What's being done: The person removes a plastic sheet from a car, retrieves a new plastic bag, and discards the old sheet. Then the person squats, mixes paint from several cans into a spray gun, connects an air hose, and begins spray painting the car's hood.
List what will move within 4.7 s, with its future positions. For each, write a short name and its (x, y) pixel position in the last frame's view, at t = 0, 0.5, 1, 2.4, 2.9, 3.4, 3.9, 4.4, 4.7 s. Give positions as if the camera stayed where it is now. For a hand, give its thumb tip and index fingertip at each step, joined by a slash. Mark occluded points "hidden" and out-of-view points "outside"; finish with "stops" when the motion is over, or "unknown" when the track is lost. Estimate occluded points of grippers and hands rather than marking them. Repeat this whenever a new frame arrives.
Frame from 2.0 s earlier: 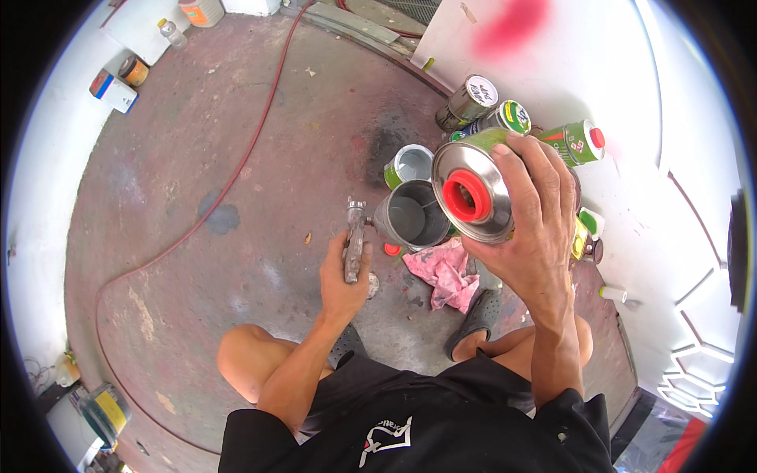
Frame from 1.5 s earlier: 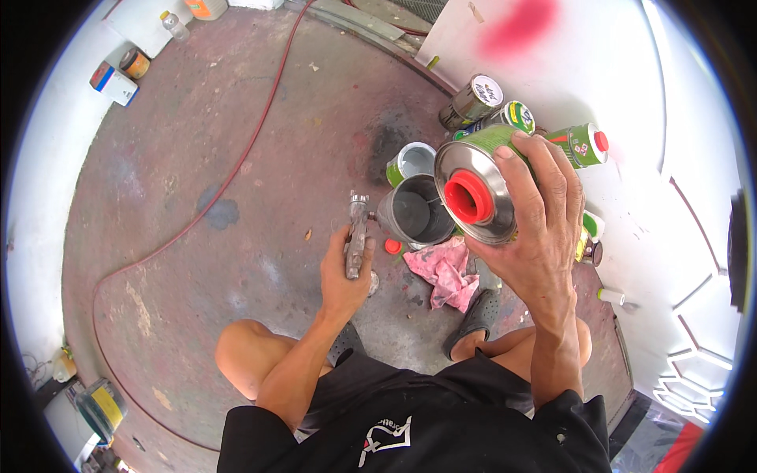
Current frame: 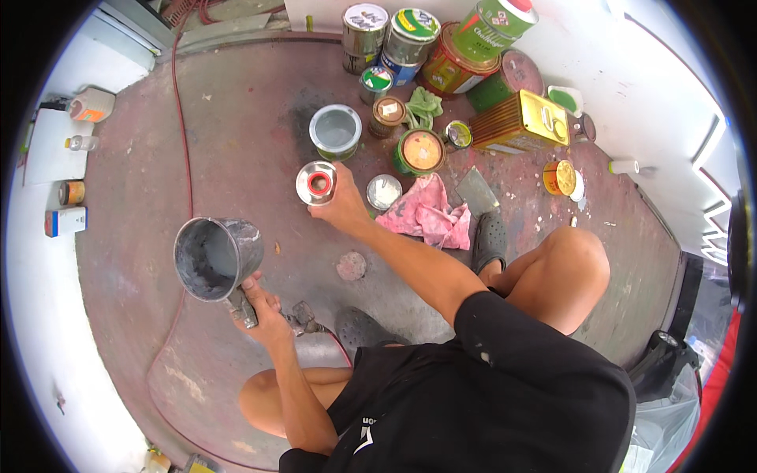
metal spray gun with grey cup: (227, 274) (278, 262) (318, 249) hidden hidden hidden hidden hidden hidden
red air hose: (189, 201) (189, 201) (189, 201) outside outside outside outside outside outside
left hand: (249, 276)/(252, 273) (284, 271)/(276, 266) (311, 275)/(274, 260) unknown
right hand: (314, 206)/(335, 161) (351, 286)/(340, 258) (398, 284)/(396, 241) unknown

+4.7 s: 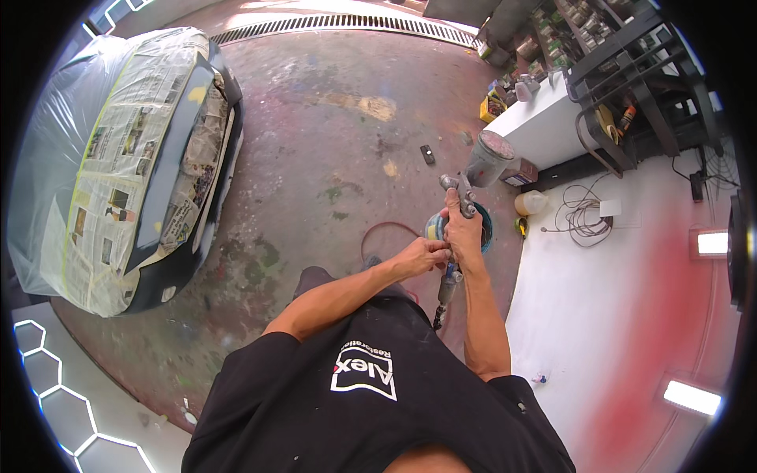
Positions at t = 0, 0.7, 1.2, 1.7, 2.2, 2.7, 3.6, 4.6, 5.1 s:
metal spray gun with grey cup: (471, 183) (433, 129) (379, 100) (410, 90) (532, 226) (470, 322) (540, 289) (529, 311) (527, 304)
paint-speckled round cup lid: (497, 145) (456, 98) (398, 64) (434, 67) (561, 243) (478, 360) (548, 321) (538, 345) (532, 340)
red air hose: (386, 223) (369, 198) (412, 214) (464, 234) (506, 293) (522, 288) (577, 281) (553, 270) (560, 292)
black power plug with cord: hidden hidden hidden hidden hidden hidden (635, 201) (691, 179) (695, 186)
left hand: (451, 253)/(454, 258) (426, 204)/(430, 213) (374, 168)/(380, 177) (365, 142)/(370, 149) (460, 145)/(456, 150) (596, 198)/(597, 199) (632, 191)/(633, 192) (693, 182)/(689, 177) (693, 189)/(689, 183)
right hand: (451, 192)/(446, 213) (418, 143)/(419, 165) (360, 108)/(367, 122) (392, 97)/(397, 108) (519, 214)/(514, 220) (471, 302)/(458, 300) (548, 275)/(532, 291) (525, 282)/(526, 311) (528, 284)/(521, 284)

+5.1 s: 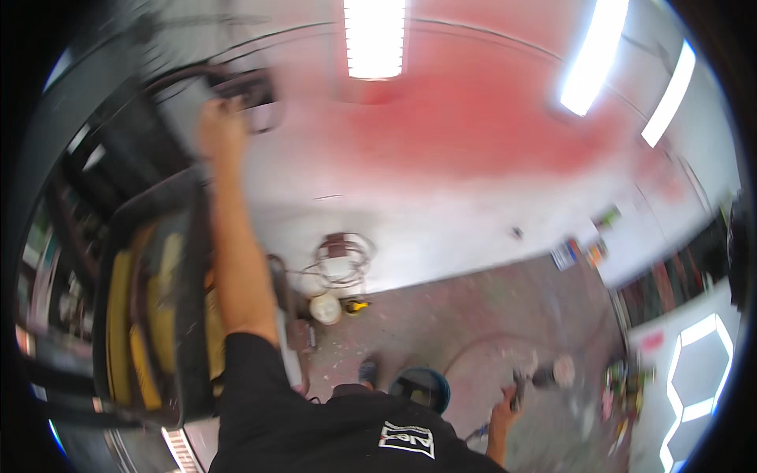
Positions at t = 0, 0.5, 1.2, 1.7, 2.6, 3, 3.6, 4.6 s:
metal spray gun with grey cup: (529, 381) (519, 398) outside outside outside outside outside outside
paint-speckled round cup lid: (564, 371) (552, 378) outside outside outside outside outside outside
red air hose: (497, 337) (531, 363) (524, 429) (521, 466) outside outside outside outside
left hand: (239, 100)/(228, 108) (387, 305)/(391, 296) outside outside outside outside outside (533, 470)/(543, 467)
right hand: (510, 388)/(506, 388) (506, 404)/(499, 408) outside outside outside outside outside outside

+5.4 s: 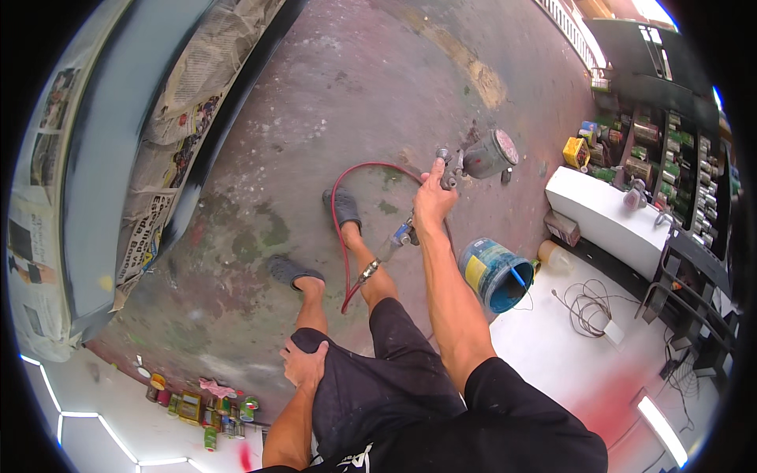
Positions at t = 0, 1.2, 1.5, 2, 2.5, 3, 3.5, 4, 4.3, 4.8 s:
metal spray gun with grey cup: (461, 164) (214, 296) (143, 313) (136, 322) (129, 316) (128, 316) (137, 302) (143, 310) (136, 320) (132, 314)
paint-speckled round cup lid: (506, 147) (160, 217) (55, 273) (51, 298) (55, 279) (52, 282) (100, 236) (100, 243) (86, 256) (59, 254)
red air hose: (355, 167) (223, 348) (194, 379) (187, 382) (189, 385) (186, 385) (193, 309) (213, 323) (198, 343) (199, 390)
left hand: (326, 346)/(286, 340) (345, 346)/(313, 347) (347, 347)/(316, 348) (346, 348)/(315, 349) (344, 349)/(314, 349) (344, 348)/(313, 348) (345, 348)/(313, 348) (334, 326)/(302, 329) (343, 328)/(311, 332) (347, 344)/(317, 345)
right hand: (440, 160)/(426, 174) (225, 343)/(231, 323) (161, 349)/(167, 329) (151, 353)/(162, 333) (144, 350)/(160, 335) (142, 348)/(157, 336) (146, 351)/(160, 324) (146, 350)/(167, 326) (143, 356)/(159, 334) (144, 349)/(165, 334)

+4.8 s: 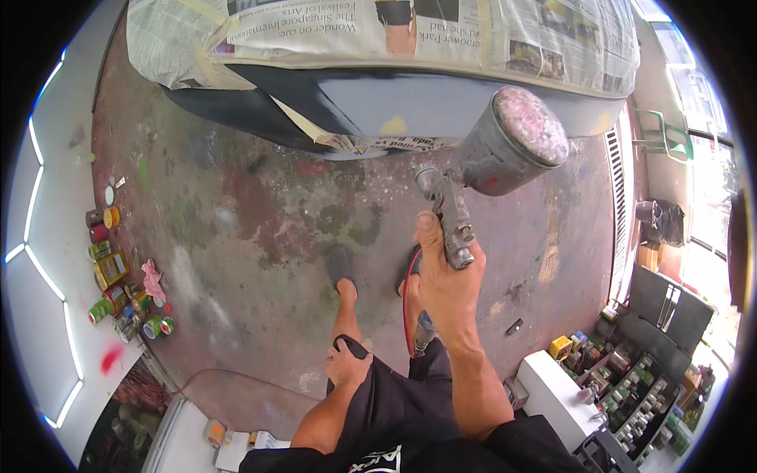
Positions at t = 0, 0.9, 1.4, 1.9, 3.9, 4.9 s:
metal spray gun with grey cup: (459, 195) (446, 180) (460, 172) (453, 172) (465, 183) (553, 241)
paint-speckled round cup lid: (530, 125) (515, 101) (538, 99) (534, 97) (551, 113) (598, 210)
red air hose: (406, 296) (406, 293) (400, 278) (395, 277) (397, 281) (570, 292)
right hand: (421, 218)/(422, 229) (409, 208)/(411, 220) (422, 197)/(421, 208) (411, 198)/(417, 203) (424, 204)/(424, 209) (533, 259)/(523, 253)

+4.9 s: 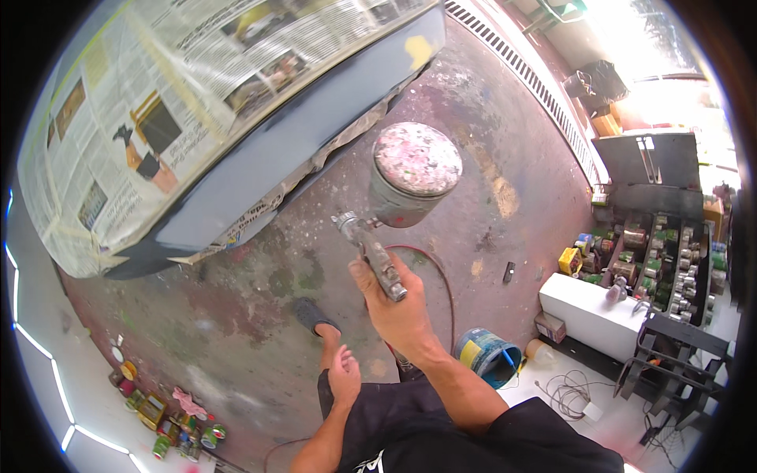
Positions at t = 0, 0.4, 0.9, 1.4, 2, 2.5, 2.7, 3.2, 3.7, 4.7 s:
metal spray gun with grey cup: (378, 231) (492, 166) (490, 111) (472, 98) (466, 95) (477, 83) (482, 80) (484, 70) (482, 76) (475, 86)
paint-speckled round cup lid: (418, 158) (532, 112) (521, 73) (496, 57) (480, 50) (500, 43) (508, 42) (513, 35) (509, 38) (493, 41)
red air hose: (435, 265) (452, 216) (454, 133) (456, 120) (462, 122) (460, 110) (460, 105) (465, 100) (461, 104) (455, 107)
left hand: (356, 357)/(344, 346) (455, 258)/(462, 248) (472, 204)/(473, 197) (457, 204)/(448, 192) (418, 293)/(384, 278) (416, 293)/(384, 278) unknown
right hand: (351, 268)/(357, 260) (478, 180)/(468, 190) (480, 119)/(472, 130) (467, 105)/(459, 113) (463, 103)/(457, 111) (470, 89)/(467, 103) (475, 85)/(471, 101) (477, 74)/(472, 85) (473, 83)/(471, 92) (469, 97)/(466, 100)

